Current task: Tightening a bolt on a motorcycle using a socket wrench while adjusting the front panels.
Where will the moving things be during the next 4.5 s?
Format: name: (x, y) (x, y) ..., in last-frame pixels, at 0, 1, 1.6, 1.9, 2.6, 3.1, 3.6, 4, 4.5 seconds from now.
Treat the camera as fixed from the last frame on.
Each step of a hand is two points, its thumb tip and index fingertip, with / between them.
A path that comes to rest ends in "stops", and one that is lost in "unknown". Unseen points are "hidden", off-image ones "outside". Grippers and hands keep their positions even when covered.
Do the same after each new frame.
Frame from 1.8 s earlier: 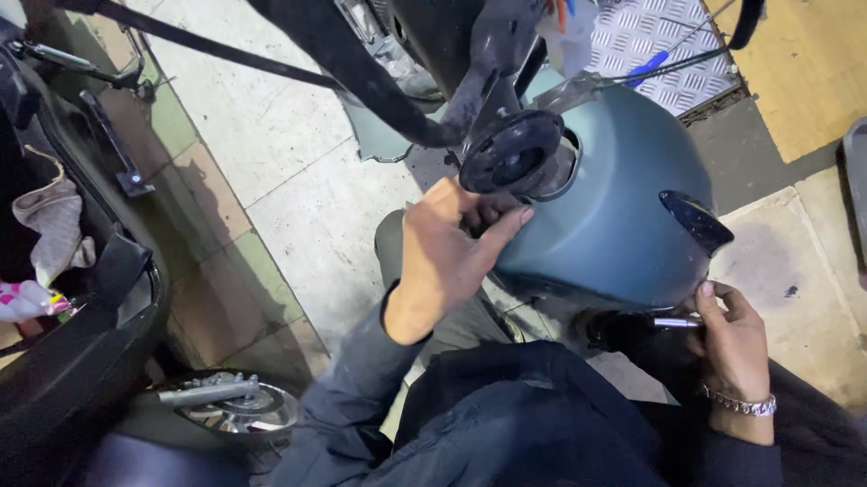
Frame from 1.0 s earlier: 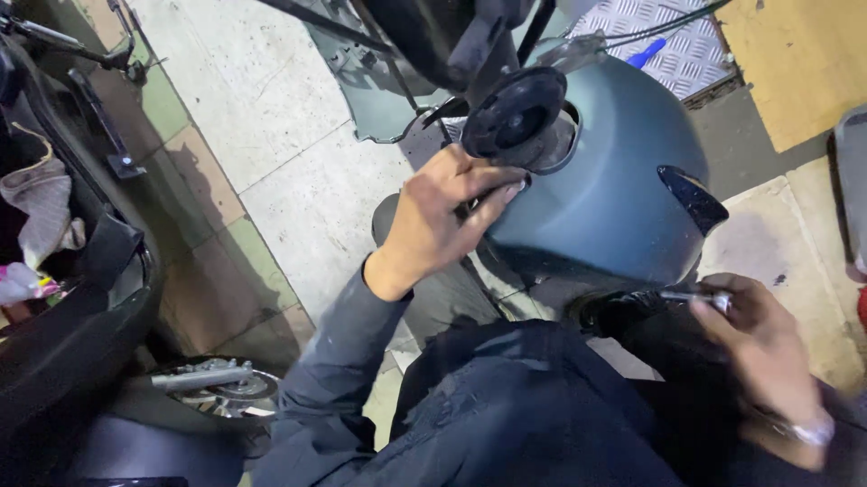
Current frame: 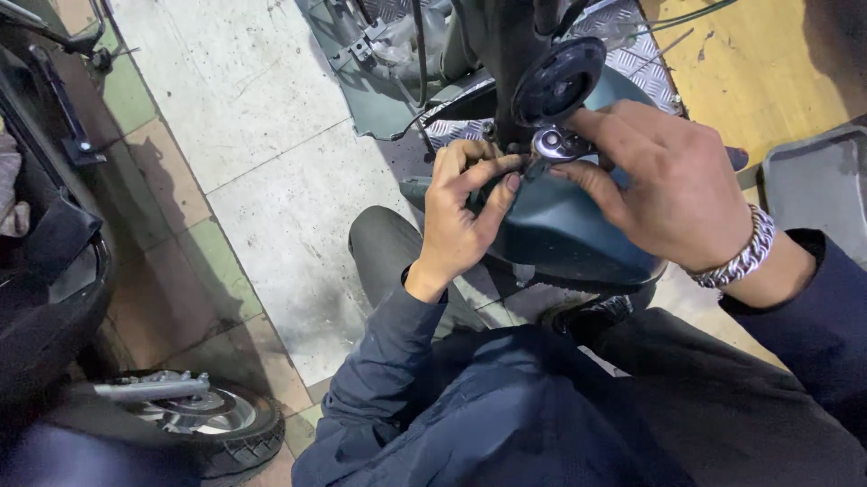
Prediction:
ratchet socket wrench with red and black handle: (580, 145) (557, 140) (549, 138) (592, 136) (572, 117) (568, 126) (569, 125) (557, 136) (563, 125)
left hand: (515, 177)/(521, 157) (514, 176)/(518, 157) (537, 158)/(524, 142) (542, 155)/(526, 147) (554, 155)/(522, 165) (552, 155)/(541, 151) (553, 154)/(533, 155) (540, 154)/(524, 157) (551, 154)/(539, 149)
right hand: (560, 165)/(571, 121) (550, 155)/(561, 120) (580, 179)/(542, 131) (624, 147)/(599, 130) (629, 127)/(585, 105) (588, 132)/(589, 121) (596, 121)/(627, 139) (572, 153)/(612, 142) (593, 110)/(605, 125)

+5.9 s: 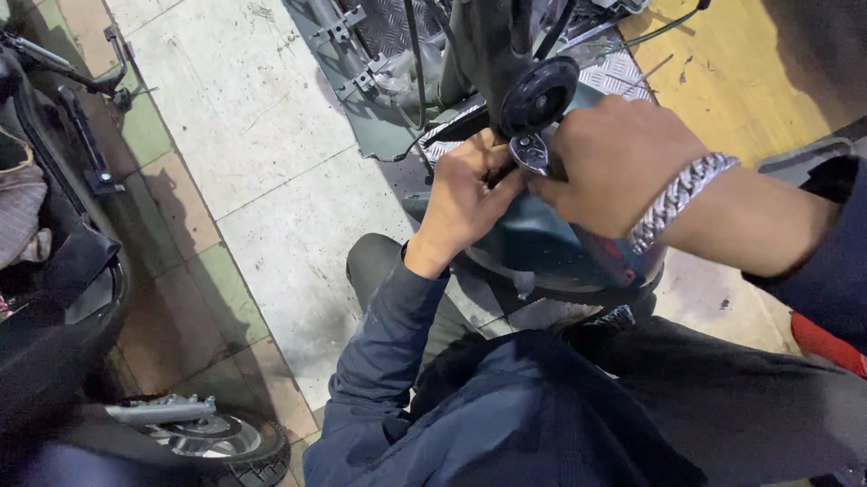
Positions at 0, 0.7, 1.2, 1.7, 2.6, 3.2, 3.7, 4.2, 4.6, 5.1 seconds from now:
ratchet socket wrench with red and black handle: (546, 168) (561, 166) (545, 180) (559, 138) (556, 138) (545, 170) (548, 149) (546, 143) (548, 145) (548, 168)
left hand: (526, 169)/(524, 168) (535, 169)/(537, 151) (533, 168)/(528, 167) (540, 168)/(535, 155) (538, 166)/(520, 165) (526, 166)/(520, 150) (536, 167)/(522, 157) (541, 211)/(499, 158) (547, 266)/(537, 218) (530, 194)/(500, 164)
right hand: (529, 183)/(578, 170) (558, 174)/(611, 175) (536, 207)/(580, 179) (595, 139)/(614, 150) (584, 133)/(596, 141) (542, 199)/(577, 172) (588, 144)/(592, 160) (585, 148)/(592, 163) (594, 148)/(598, 157) (541, 186)/(583, 168)

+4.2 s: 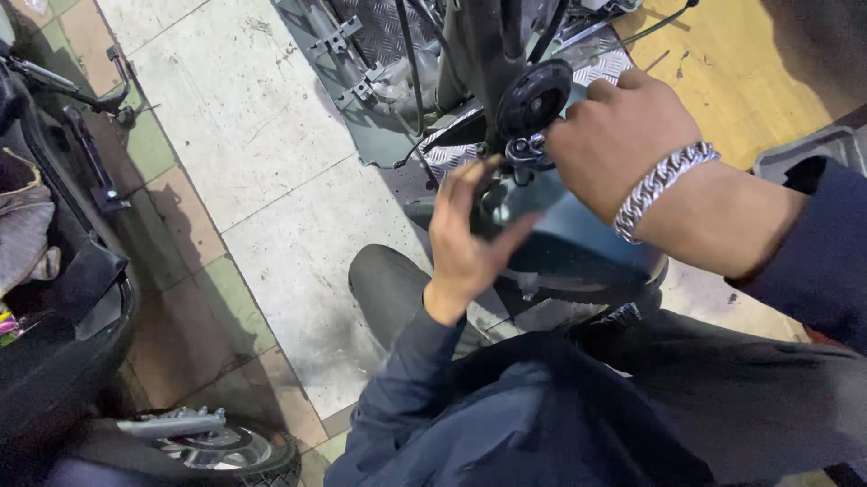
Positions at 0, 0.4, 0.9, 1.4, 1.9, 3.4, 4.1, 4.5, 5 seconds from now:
ratchet socket wrench with red and black handle: (539, 146) (541, 148) (542, 170) (541, 167) (550, 142) (536, 171) (553, 165) (547, 143) (549, 166)
left hand: (537, 213)/(493, 162) (546, 267)/(533, 220) (525, 197)/(494, 169) (524, 171)/(509, 172) (532, 170)/(518, 170) (525, 177)/(520, 166) (530, 172)/(522, 159) (533, 173)/(524, 163) (532, 172)/(519, 167)
right hand: (578, 150)/(585, 164) (586, 149)/(591, 158) (535, 188)/(577, 169) (565, 174)/(586, 185) (585, 133)/(599, 147) (543, 222)/(593, 220) (570, 180)/(590, 168) (578, 156)/(595, 161) (570, 176)/(600, 182)

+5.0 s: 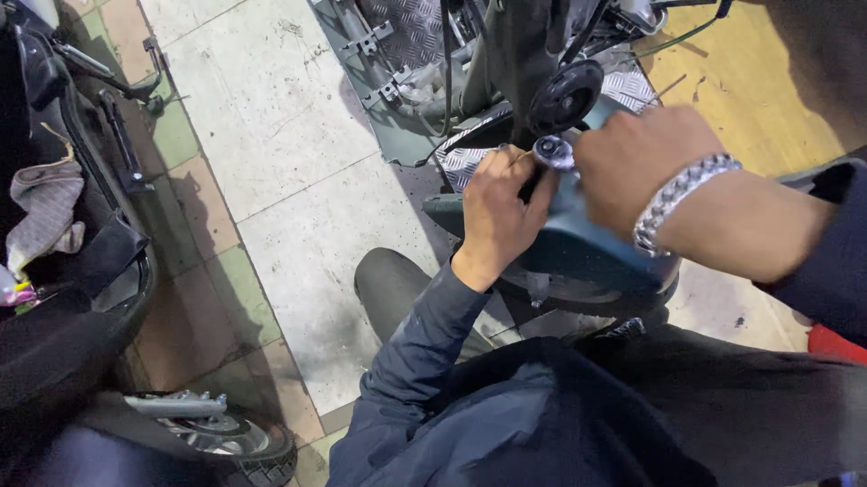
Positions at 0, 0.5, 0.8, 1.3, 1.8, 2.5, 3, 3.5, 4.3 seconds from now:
ratchet socket wrench with red and black handle: (569, 165) (562, 188) (576, 150) (564, 183) (527, 216) (505, 206) (524, 211) (519, 210) (551, 208)
left hand: (552, 170)/(540, 165) (551, 174)/(540, 164) (550, 170)/(542, 162) (551, 177)/(535, 169) (534, 188)/(534, 169) (541, 173)/(521, 177) (538, 228)/(519, 211) (531, 223)/(516, 206) (588, 237)/(569, 213)
right hand: (588, 175)/(617, 184) (544, 214)/(587, 182) (601, 156)/(623, 173) (548, 216)/(598, 187) (534, 223)/(552, 220) (546, 177)/(559, 148) (536, 172)/(549, 149) stops

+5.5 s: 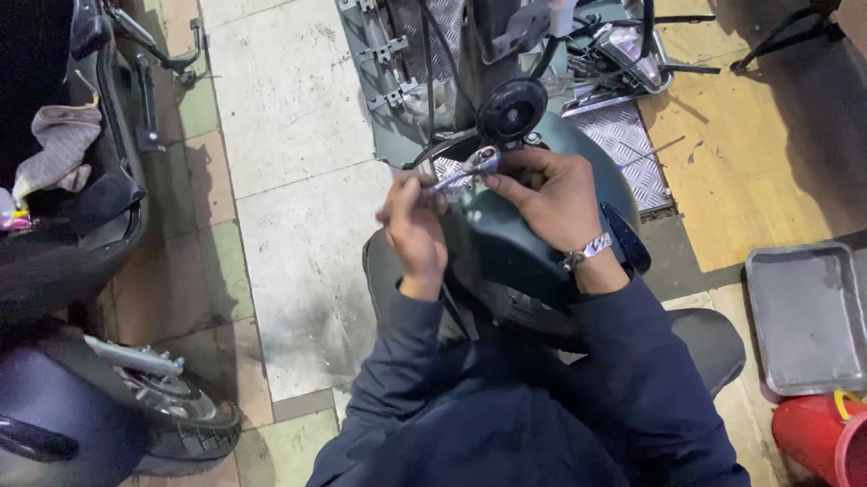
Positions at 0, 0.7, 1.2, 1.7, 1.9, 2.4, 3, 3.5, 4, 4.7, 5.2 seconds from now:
ratchet socket wrench with red and black handle: (439, 187) (489, 203) (487, 200) (469, 189) (456, 182) (466, 187) (479, 211) (489, 204) (465, 203) (469, 203) (502, 220)
left hand: (413, 181)/(426, 184) (507, 228)/(505, 211) (505, 226)/(505, 209) (450, 211)/(460, 206) (434, 185)/(455, 192) (460, 194)/(466, 198) (504, 200)/(501, 194) (520, 218)/(495, 203) (459, 218)/(455, 199) (475, 214)/(480, 204) (517, 236)/(514, 208)

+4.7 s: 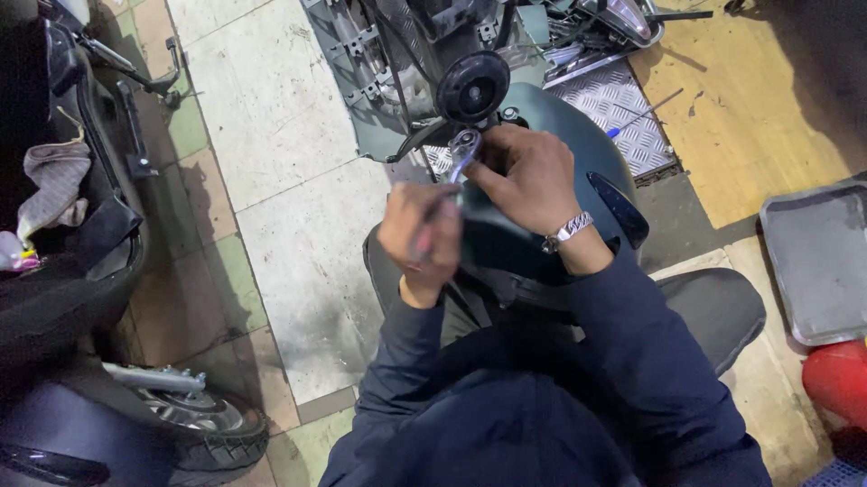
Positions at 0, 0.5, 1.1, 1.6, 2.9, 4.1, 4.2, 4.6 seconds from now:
ratchet socket wrench with red and black handle: (446, 191) (479, 205) (537, 157) (529, 169) (515, 195) (483, 188) (498, 154) (492, 147)
left hand: (452, 201)/(458, 190) (496, 219)/(490, 191) (484, 170)/(468, 166) (487, 165)/(475, 158) (461, 155)/(450, 169) (477, 164)/(472, 160) (480, 159)/(465, 163) (481, 159)/(474, 148)
right hand: (464, 158)/(476, 155) (470, 165)/(483, 146) (515, 152)/(510, 134) (519, 174)/(527, 150) (444, 181)/(449, 169) (480, 232)/(522, 215) (511, 205)/(516, 170) (520, 180)/(529, 152)

